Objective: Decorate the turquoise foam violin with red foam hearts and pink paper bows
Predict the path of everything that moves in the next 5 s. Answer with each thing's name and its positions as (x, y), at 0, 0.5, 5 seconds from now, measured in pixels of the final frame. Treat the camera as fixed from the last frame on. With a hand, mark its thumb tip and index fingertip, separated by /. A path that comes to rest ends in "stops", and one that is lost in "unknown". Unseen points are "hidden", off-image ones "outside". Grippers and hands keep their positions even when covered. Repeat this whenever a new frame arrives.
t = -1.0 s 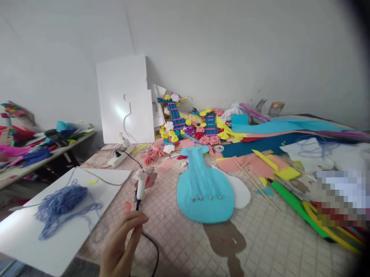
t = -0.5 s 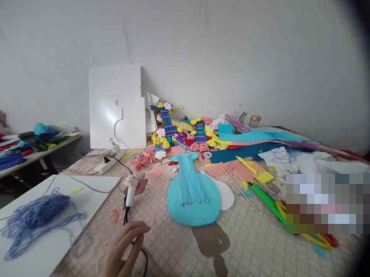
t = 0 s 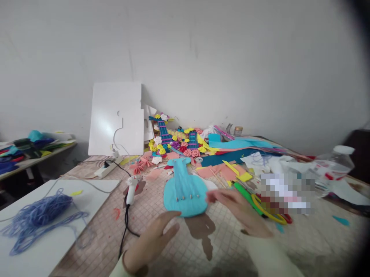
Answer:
turquoise foam violin: (184, 191) (184, 191) (196, 212)
left hand: (176, 228)/(181, 216) (170, 205)/(165, 194) unknown
right hand: (215, 193)/(211, 191) (208, 195)/(209, 188) (230, 223)/(225, 212)

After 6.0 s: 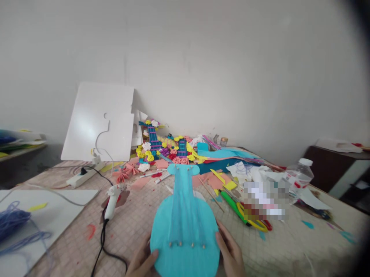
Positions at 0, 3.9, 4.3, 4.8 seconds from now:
turquoise foam violin: (184, 226) (167, 219) (184, 208) (185, 214)
right hand: (218, 233)/(215, 222) (189, 186)/(187, 186) (195, 184)/(191, 182) (193, 194)/(191, 191)

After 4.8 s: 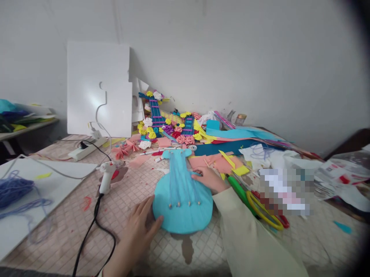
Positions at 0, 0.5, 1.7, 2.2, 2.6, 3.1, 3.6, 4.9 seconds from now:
left hand: (160, 217)/(156, 197) (163, 225)/(156, 193) (101, 229)/(101, 234) (106, 188)/(101, 188) (106, 182)/(102, 187) (107, 182)/(104, 186) (105, 185)/(102, 188) unknown
right hand: (193, 177)/(191, 172) (193, 176)/(192, 172) (198, 166)/(199, 174) (198, 167)/(196, 166) (197, 168)/(195, 169) (197, 168)/(195, 170) stops

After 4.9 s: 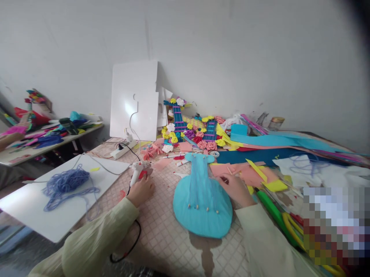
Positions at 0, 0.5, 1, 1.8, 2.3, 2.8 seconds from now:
red foam heart: hidden (153, 181) (157, 193) (179, 183) (181, 180) (181, 183)
right hand: (219, 178)/(217, 181) (219, 178)/(217, 181) (220, 178)/(219, 177) (217, 190)/(216, 178) (218, 186)/(218, 177) (220, 187)/(219, 177)

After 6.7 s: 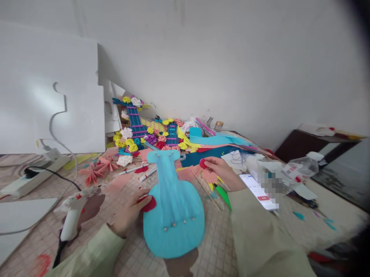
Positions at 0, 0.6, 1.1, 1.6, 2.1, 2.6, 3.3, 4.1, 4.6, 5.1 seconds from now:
red foam heart: (149, 203) (155, 208) stops
red foam heart: (203, 164) (158, 167) (134, 156) hidden hidden hidden hidden hidden hidden hidden
white paper flower: (124, 160) (124, 160) (124, 160) (122, 154) (128, 158) (109, 169) (109, 169) (109, 169) (125, 159) (131, 154)
left hand: (153, 196)/(154, 191) (156, 203)/(158, 197) (154, 205)/(157, 196) stops
right hand: (205, 162)/(202, 161) (157, 166)/(161, 165) (132, 158)/(134, 157) (130, 148)/(131, 147) (140, 152)/(141, 150) (137, 156)/(138, 154) (132, 151)/(133, 149) (133, 168)/(131, 166) unknown

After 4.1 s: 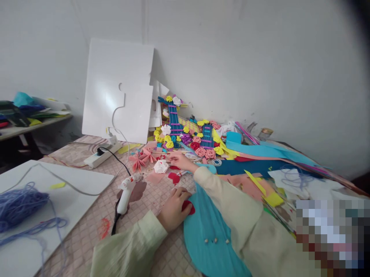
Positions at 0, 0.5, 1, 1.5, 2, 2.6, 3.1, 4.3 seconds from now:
white paper flower: (161, 166) (166, 154) (168, 150) stops
left hand: (190, 205)/(194, 198) (190, 205)/(194, 198) (190, 205)/(194, 197) (190, 204)/(194, 197) (196, 211)/(199, 202) (215, 160)/(216, 155) (212, 157)/(217, 149) (208, 151)/(208, 152)

